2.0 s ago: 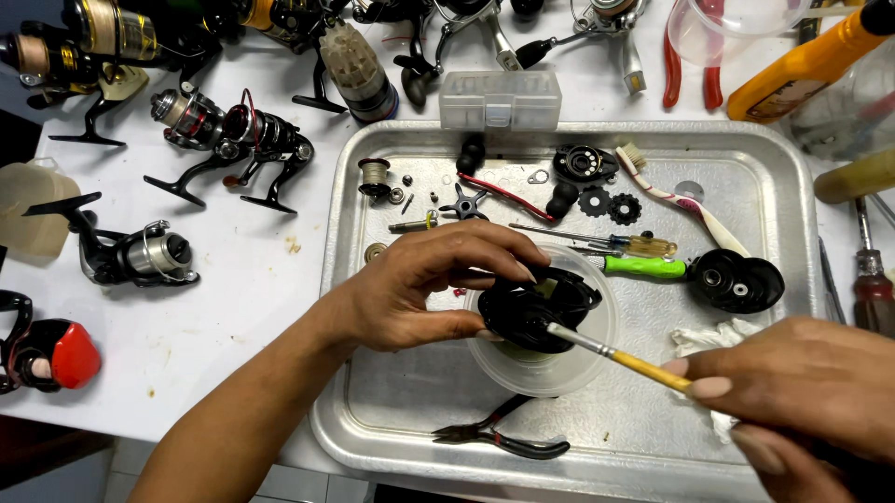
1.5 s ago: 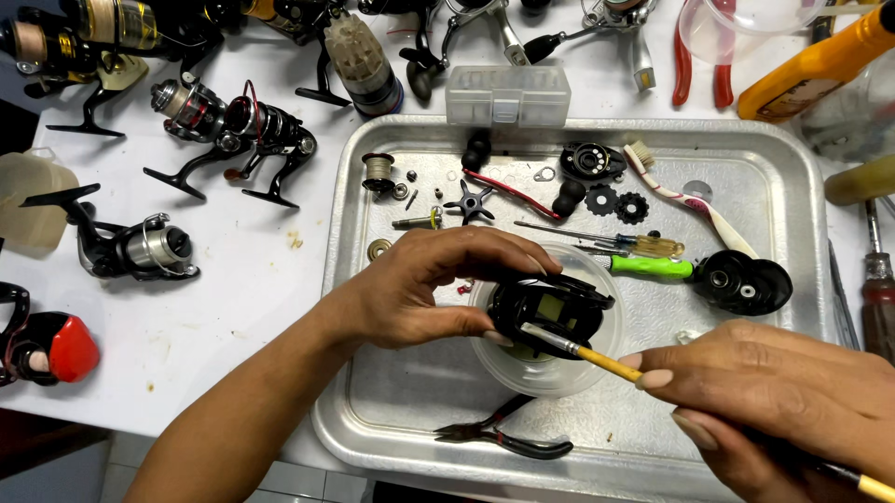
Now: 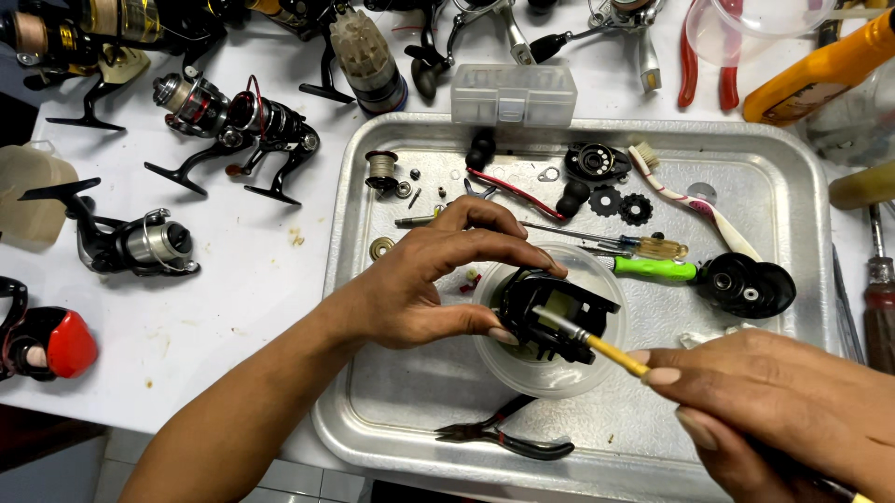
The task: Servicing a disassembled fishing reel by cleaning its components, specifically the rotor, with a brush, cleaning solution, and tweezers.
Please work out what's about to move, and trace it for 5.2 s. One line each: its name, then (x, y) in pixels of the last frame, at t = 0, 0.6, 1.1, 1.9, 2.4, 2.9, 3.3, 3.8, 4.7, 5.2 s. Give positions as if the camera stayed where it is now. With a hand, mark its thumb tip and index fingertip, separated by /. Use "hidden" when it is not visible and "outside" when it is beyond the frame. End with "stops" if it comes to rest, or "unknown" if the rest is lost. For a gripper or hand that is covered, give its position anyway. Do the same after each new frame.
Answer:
black baitcasting reel frame: (554, 314) (551, 313) (549, 324) (550, 295) (554, 315) (551, 334) (535, 321) (527, 317) (521, 327) (521, 328)
yellow-handled paintbrush: (706, 402) (701, 401) (754, 349) (738, 319) (736, 315) (741, 316) (722, 343) (710, 349) (691, 371) (688, 368)
left hand: (505, 331)/(543, 263) (500, 327)/(541, 261) (509, 347)/(544, 282) (497, 322)/(518, 243) (514, 343)/(537, 273) (522, 358)/(554, 290) (519, 347)/(543, 283) (526, 344)/(545, 282) (517, 350)/(536, 286) (519, 348)/(535, 285)
right hand: (691, 429)/(655, 376) (697, 426)/(657, 376) (773, 331)/(722, 334) (630, 337)/(618, 285) (602, 322)/(604, 291) (657, 310)/(647, 281) (618, 319)/(616, 303) (596, 328)/(599, 320) (614, 353)/(603, 338) (606, 350)/(596, 333)

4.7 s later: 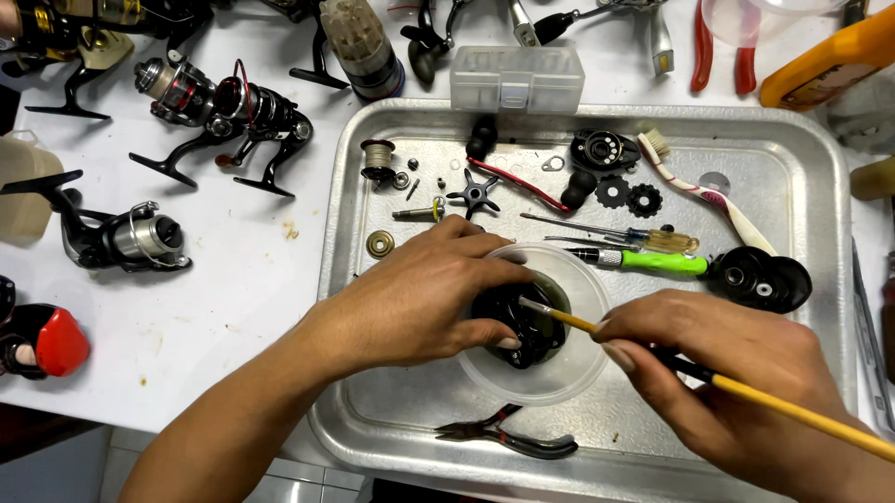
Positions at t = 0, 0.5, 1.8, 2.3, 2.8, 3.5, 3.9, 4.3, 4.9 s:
yellow-handled paintbrush: (699, 373) (695, 370) (691, 367) (694, 365) (679, 398) (682, 397) (639, 415) (696, 380) (659, 408)
left hand: (516, 347)/(535, 280) (518, 344)/(535, 279) (516, 345)/(530, 276) (514, 348)/(530, 278) (513, 350)/(531, 272) (511, 339)/(528, 271) (512, 335)/(530, 274) (512, 331)/(531, 283) (503, 320)/(536, 280)
right hand: (618, 353)/(606, 337) (609, 349)/(598, 331) (599, 348)/(590, 330) (602, 344)/(589, 333) (588, 367)/(571, 340) (600, 375)/(581, 346) (569, 372)/(570, 356) (601, 357)/(583, 333) (599, 371)/(575, 348)

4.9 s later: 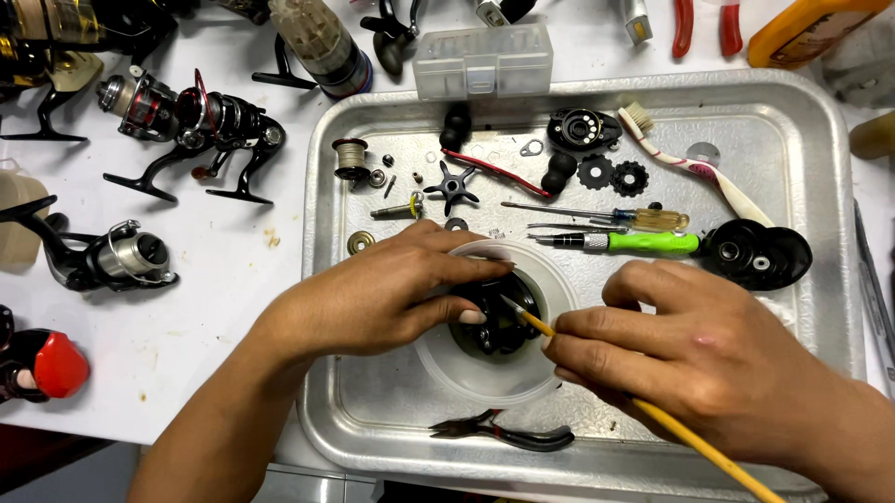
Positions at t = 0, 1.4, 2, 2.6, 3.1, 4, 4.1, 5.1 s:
black baitcasting reel frame: (495, 312) (492, 312) (491, 313) (490, 313) (492, 317) (486, 323) (486, 323) (463, 305)
yellow-handled paintbrush: (638, 401) (603, 415) (596, 414) (626, 392) (622, 403) (719, 351) (710, 361) (650, 389)
left hand: (481, 316)/(516, 271) (487, 325)/(513, 272) (486, 329)/(511, 271) (485, 326)/(512, 271) (485, 332)/(518, 266) (472, 363)/(506, 289) (466, 360)/(499, 286) (453, 311)/(421, 302)
right hand: (574, 366)/(550, 342) (546, 402)/(538, 370) (537, 397)/(534, 369) (554, 371)/(541, 345) (553, 379)/(541, 349) (728, 342)/(675, 343) (693, 354)/(655, 354) (565, 377)/(560, 364)

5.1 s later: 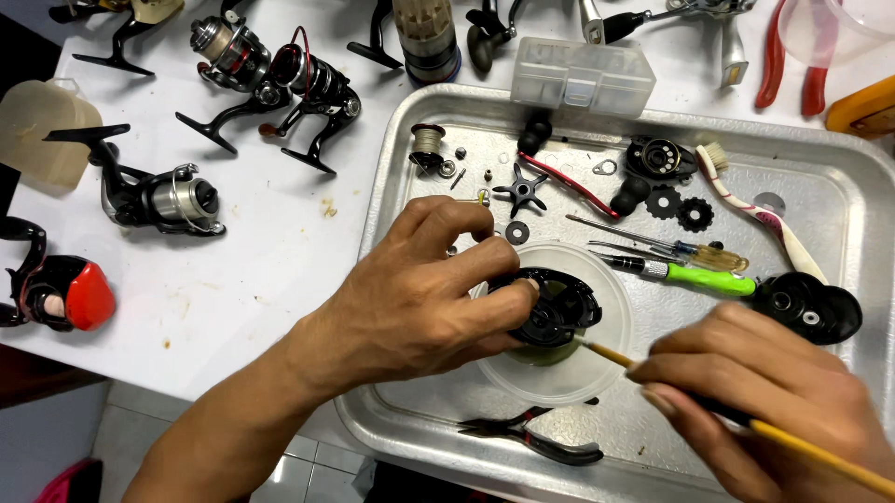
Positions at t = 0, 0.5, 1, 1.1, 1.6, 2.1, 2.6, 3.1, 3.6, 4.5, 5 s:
yellow-handled paintbrush: (736, 416) (698, 432) (670, 451) (664, 440) (683, 434) (670, 444) (666, 435) (676, 454) (655, 430) (678, 420) (661, 424)
left hand: (533, 310)/(508, 295) (528, 297)/(519, 307) (524, 292)/(538, 309) (529, 288)/(540, 313) (531, 288)/(545, 309) (534, 290)/(546, 307) (531, 284)/(541, 302) (555, 313)/(517, 293) (519, 282)/(518, 298) (528, 283)/(534, 307) (550, 287)/(526, 305)
right hand: (644, 392)/(635, 379) (623, 415)/(613, 384) (613, 446)/(606, 406) (605, 431)/(601, 391) (620, 426)/(615, 393) (612, 441)/(607, 403) (611, 423)/(604, 388) (691, 493)/(668, 462) (641, 459)/(624, 419) (618, 413)/(611, 386) (606, 415)/(605, 392)

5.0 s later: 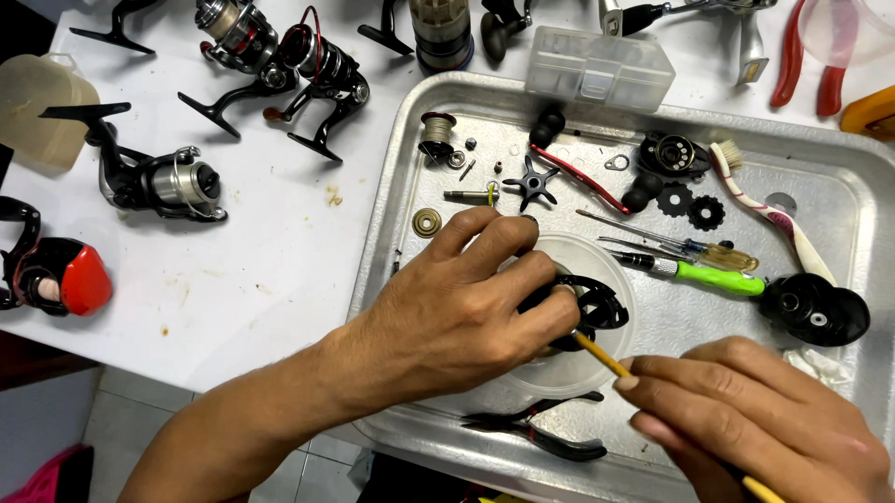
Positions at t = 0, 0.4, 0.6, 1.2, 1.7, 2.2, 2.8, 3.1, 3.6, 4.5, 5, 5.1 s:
black baitcasting reel frame: (576, 307) (578, 302) (580, 303) (579, 302) (583, 304) (579, 304) (570, 308) (564, 329) (570, 355) (594, 394) (579, 326) (573, 325)
yellow-handled paintbrush: (678, 423) (673, 417) (731, 408) (704, 432) (712, 434) (686, 422) (781, 439) (828, 330) (761, 296) (720, 376) (703, 334) (699, 336)
left hand: (568, 282)/(542, 300) (573, 284)/(551, 291) (585, 291)/(550, 295) (561, 278)/(551, 293) (560, 276)/(559, 299) (576, 288)/(555, 295) (549, 336)/(555, 276) (529, 334)/(556, 292) (534, 329)/(562, 331) (551, 404)/(566, 403) (545, 402)/(563, 270) (543, 384)/(559, 276)
right hand: (622, 413)/(620, 390) (621, 403)/(625, 374) (669, 393)/(636, 374) (645, 431)/(629, 398) (658, 434)/(640, 392) (628, 415)/(626, 384) (829, 469)/(796, 449) (883, 348)/(844, 350) (789, 274)/(747, 288) (646, 349)/(643, 327) (646, 315)/(646, 306) (641, 318)/(643, 307)

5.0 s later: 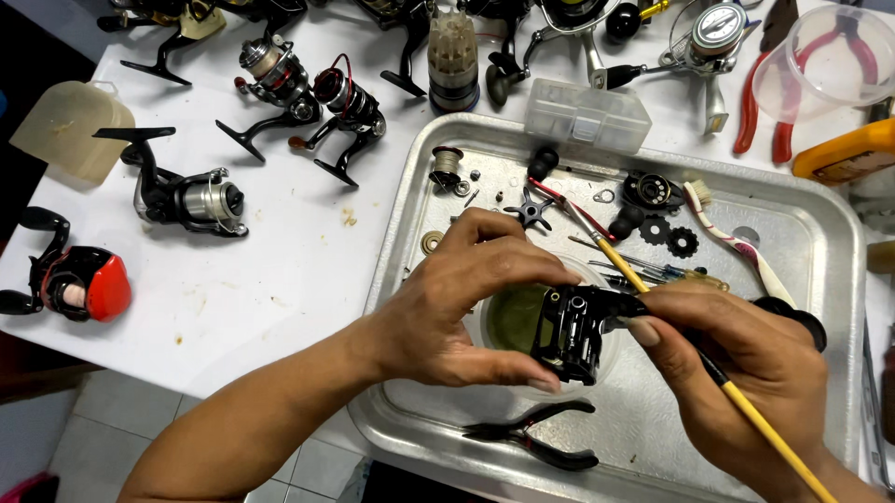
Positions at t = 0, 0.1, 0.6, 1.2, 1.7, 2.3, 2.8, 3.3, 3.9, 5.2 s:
black baitcasting reel frame: (580, 331) (575, 330) (558, 324) (550, 321) (550, 317) (548, 304) (537, 314) (535, 312) (538, 315) (543, 322)
yellow-handled paintbrush: (685, 340) (682, 341) (795, 354) (733, 399) (732, 402) (730, 360) (723, 386) (720, 397) (708, 398) (662, 435)
left hand: (552, 396)/(568, 279) (550, 380)/(565, 285) (542, 359)/(557, 285) (541, 347)/(555, 283) (538, 339)/(554, 278) (533, 330)/(541, 269) (526, 346)/(550, 283) (527, 344)/(547, 282) (534, 352)/(546, 284) (537, 365)/(542, 291)
right hand: (637, 323)/(637, 317) (633, 326)/(634, 317) (887, 434)/(826, 361) (779, 425)/(700, 395) (785, 435)/(698, 406) (677, 355)/(646, 354) (702, 386)/(674, 371) (689, 386)/(654, 375) (680, 398)/(641, 375) (631, 438)/(621, 396)

